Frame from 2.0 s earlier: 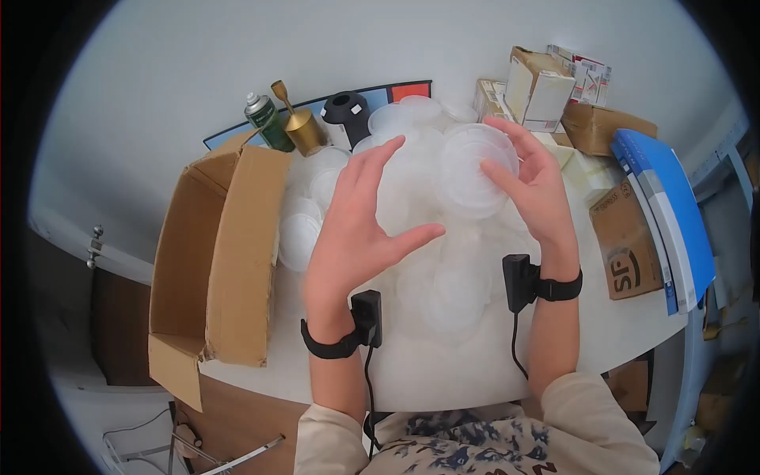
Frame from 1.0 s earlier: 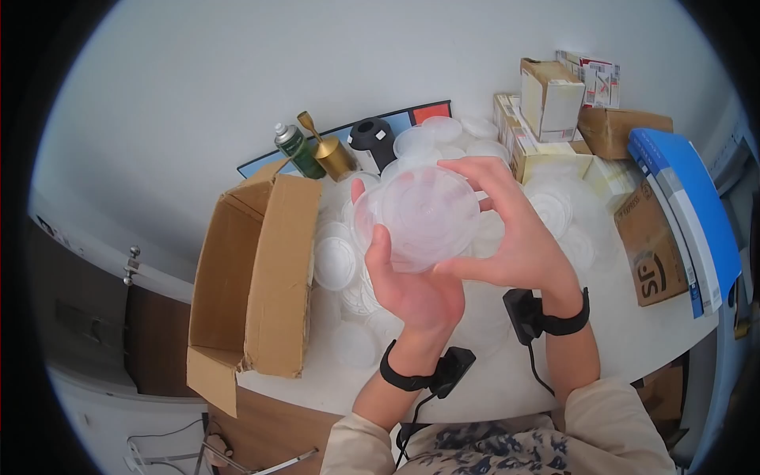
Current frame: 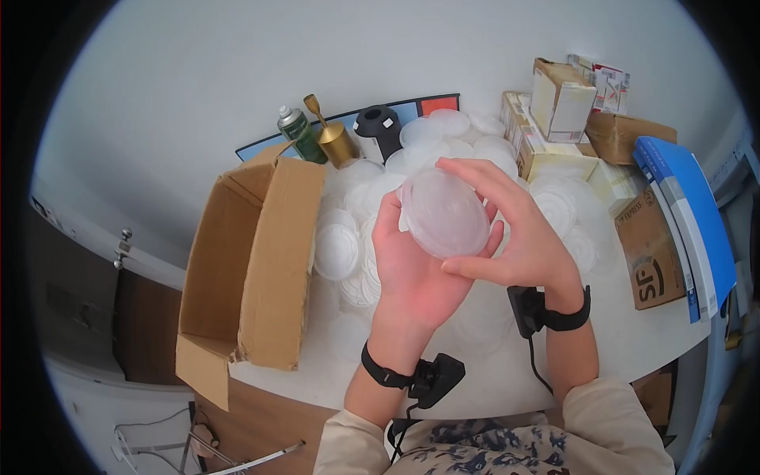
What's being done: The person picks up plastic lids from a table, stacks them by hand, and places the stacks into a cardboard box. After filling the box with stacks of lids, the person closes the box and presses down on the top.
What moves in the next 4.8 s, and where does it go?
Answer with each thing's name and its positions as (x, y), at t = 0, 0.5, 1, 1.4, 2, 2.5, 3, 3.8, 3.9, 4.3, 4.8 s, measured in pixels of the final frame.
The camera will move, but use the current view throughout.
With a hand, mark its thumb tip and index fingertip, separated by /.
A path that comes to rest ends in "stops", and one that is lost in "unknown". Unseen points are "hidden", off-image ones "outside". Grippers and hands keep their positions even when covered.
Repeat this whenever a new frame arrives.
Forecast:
stack of clear plastic lids: (444, 214) (450, 205) (449, 217) (447, 224) (386, 212) (410, 210) (431, 213) (446, 218) (445, 218) (448, 217) (433, 215)
clear round plastic lid: hidden hidden hidden hidden hidden (489, 200) (488, 173) (449, 212) (447, 214) hidden hidden
left hand: (400, 190)/(452, 169) (407, 175)/(465, 169) (399, 174)/(463, 171) (405, 180)/(461, 179) (349, 190)/(395, 173) (374, 187)/(410, 172) (396, 187)/(432, 176) (405, 193)/(446, 179) (406, 191)/(450, 179) (420, 179)/(458, 177) (407, 185)/(434, 175)
right hand: (452, 269)/(444, 164) (454, 260)/(460, 150) (452, 275)/(447, 169) (457, 280)/(444, 188) (510, 217)/(514, 170) (492, 213)/(493, 177) (492, 211)/(494, 145) (464, 258)/(449, 204) (459, 251)/(447, 188) (461, 261)/(446, 185) (478, 211)/(475, 162)

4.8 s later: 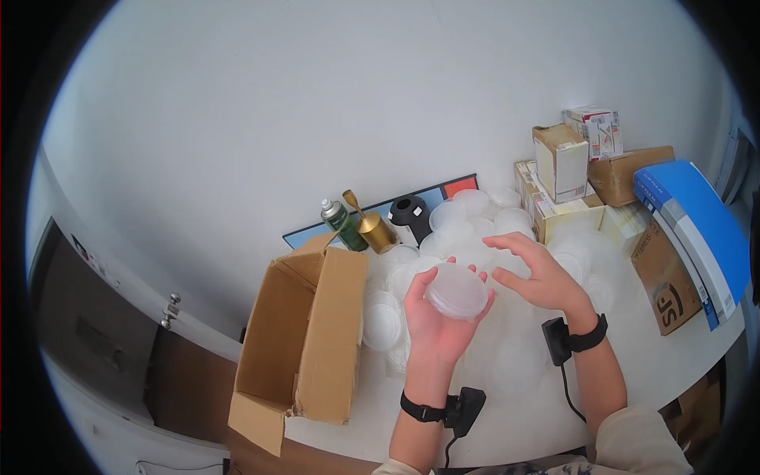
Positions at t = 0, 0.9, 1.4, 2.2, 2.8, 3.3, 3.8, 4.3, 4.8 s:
stack of clear plastic lids: (457, 291) (410, 287) (414, 286) (423, 284) (446, 283) (447, 278) (457, 273) (435, 268) (456, 276)
small bunch of clear plastic lids: hidden (486, 272) (489, 272) (527, 264) (472, 256) (476, 261) (480, 259) (508, 234) (464, 269)
left hand: (433, 270)/(456, 258) (380, 272)/(407, 255) (383, 271)/(410, 254) (393, 269)/(417, 251) (413, 258)/(445, 244) (419, 267)/(446, 245) (442, 270)/(455, 246) (409, 272)/(427, 236) (415, 270)/(450, 236)
right hand: (493, 283)/(487, 242) (501, 298)/(499, 251) (504, 295)/(502, 247) (537, 283)/(537, 244) (498, 291)/(490, 242) (491, 297)/(482, 244) (488, 295)/(483, 234) (511, 269)/(516, 207) (476, 300)/(474, 242)

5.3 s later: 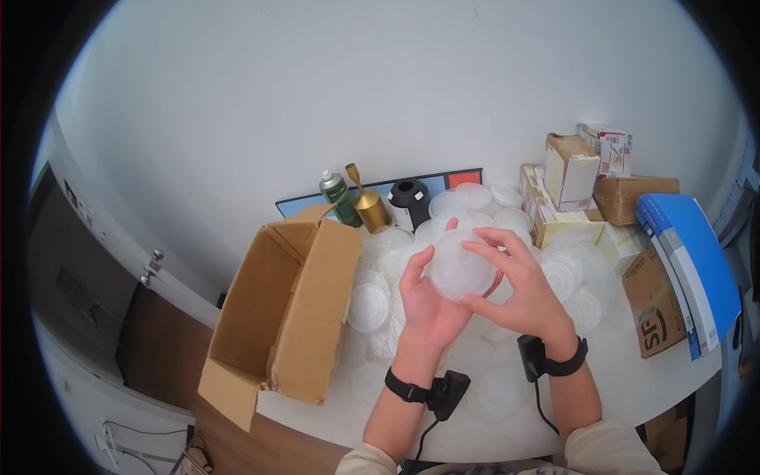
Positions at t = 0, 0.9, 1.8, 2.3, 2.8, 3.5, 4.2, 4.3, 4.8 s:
stack of clear plastic lids: (462, 266) (428, 263) (403, 259) (407, 258) (465, 274) stops
small bunch of clear plastic lids: hidden hidden (440, 301) (461, 285) (491, 252) (485, 270) (480, 273) stops
left hand: (425, 248)/(457, 220) (411, 246)/(426, 226) (379, 243)/(398, 225) (383, 242)/(404, 225) (453, 252)/(470, 232) (453, 253)/(468, 223) (444, 253)/(463, 224) (441, 250)/(464, 224) (434, 249)/(464, 227)
right hand: (467, 297)/(469, 247) (468, 309)/(474, 241) (444, 331)/(436, 278) (458, 316)/(455, 254) (488, 292)/(498, 212) (480, 312)/(486, 228) (479, 316)/(480, 232) (479, 316)/(482, 231) (479, 311)/(486, 225)

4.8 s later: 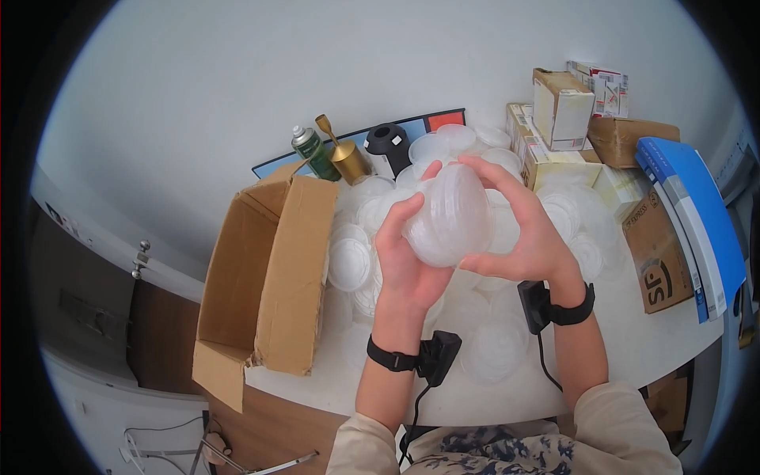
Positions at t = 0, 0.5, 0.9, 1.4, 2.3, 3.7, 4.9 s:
stack of clear plastic lids: (445, 218) (451, 225) (463, 230) (400, 215) (470, 274) (496, 349) (486, 336)
clear round plastic lid: (494, 350) (494, 350) (494, 350) (494, 350) (494, 350) (532, 287) (508, 330)
left hand: (406, 191)/(442, 166) (433, 198)/(447, 165) (451, 204)/(456, 172) (359, 186)/(398, 176) (397, 255)/(481, 215) (474, 331)/(524, 321) (469, 330)/(501, 313)
right hand: (465, 262)/(465, 161) (461, 273)/(453, 176) (467, 274)/(456, 179) (459, 283)/(454, 184) (505, 382)/(480, 323) (533, 311)/(528, 258) (506, 368)/(489, 305)

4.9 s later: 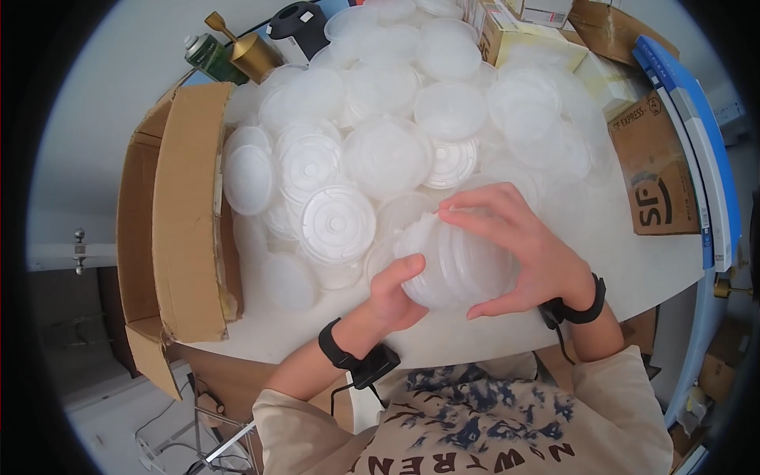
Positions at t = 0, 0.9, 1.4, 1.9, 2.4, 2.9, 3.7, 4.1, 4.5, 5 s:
clear round plastic lid: (475, 254) (468, 260) (463, 264) (458, 259) hidden hidden hidden hidden hidden hidden
clear round plastic lid: hidden hidden hidden hidden hidden hidden (477, 214) (485, 207) (500, 182) (453, 261)
left hand: (416, 256)/(460, 223) (424, 265)/(459, 230) (417, 268)/(457, 230) (394, 251)/(450, 218) (415, 277)/(462, 228) (407, 271)/(467, 225) (362, 268)/(455, 209) (360, 263)/(451, 208) (369, 265)/(451, 206) (394, 252)/(450, 218)
right hand: (475, 305)/(443, 218) (467, 318)/(438, 226) (472, 330)/(435, 233) (475, 314)/(447, 222) (467, 321)/(441, 239) (459, 330)/(432, 251) (479, 253)/(473, 184) (482, 240)/(480, 173) (493, 232)/(515, 150) (467, 307)/(445, 237)

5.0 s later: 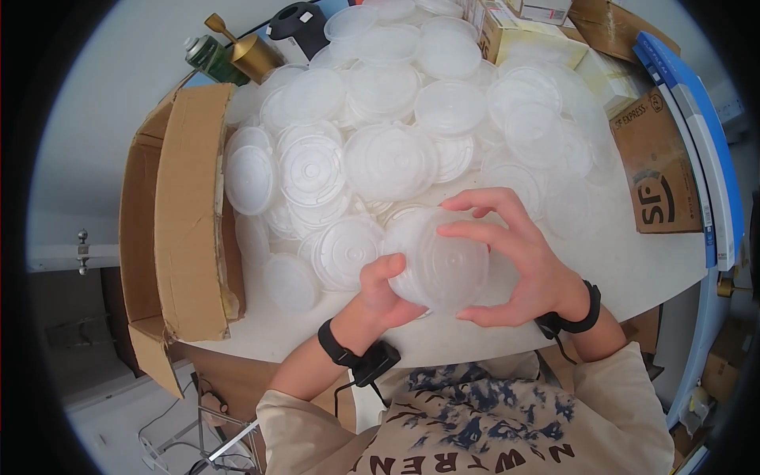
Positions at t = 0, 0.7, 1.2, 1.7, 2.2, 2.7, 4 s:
stack of clear plastic lids: (430, 260) (376, 245) (370, 247) (368, 245) (370, 246) stops
clear round plastic lid: hidden (418, 294) (418, 294) (418, 291) (432, 271) (434, 273) (446, 292)
left hand: (393, 251)/(451, 217) (279, 263)/(386, 173) (275, 269)/(384, 173) (272, 266)/(382, 171) (273, 264)/(384, 170) (284, 263)/(392, 175) (280, 262)/(389, 175)
right hand: (466, 306)/(444, 236) (455, 281)/(449, 211) (459, 297)/(442, 273) (458, 300)/(442, 277) (463, 275)/(455, 245) (463, 285)/(445, 245) (467, 313)/(428, 260)

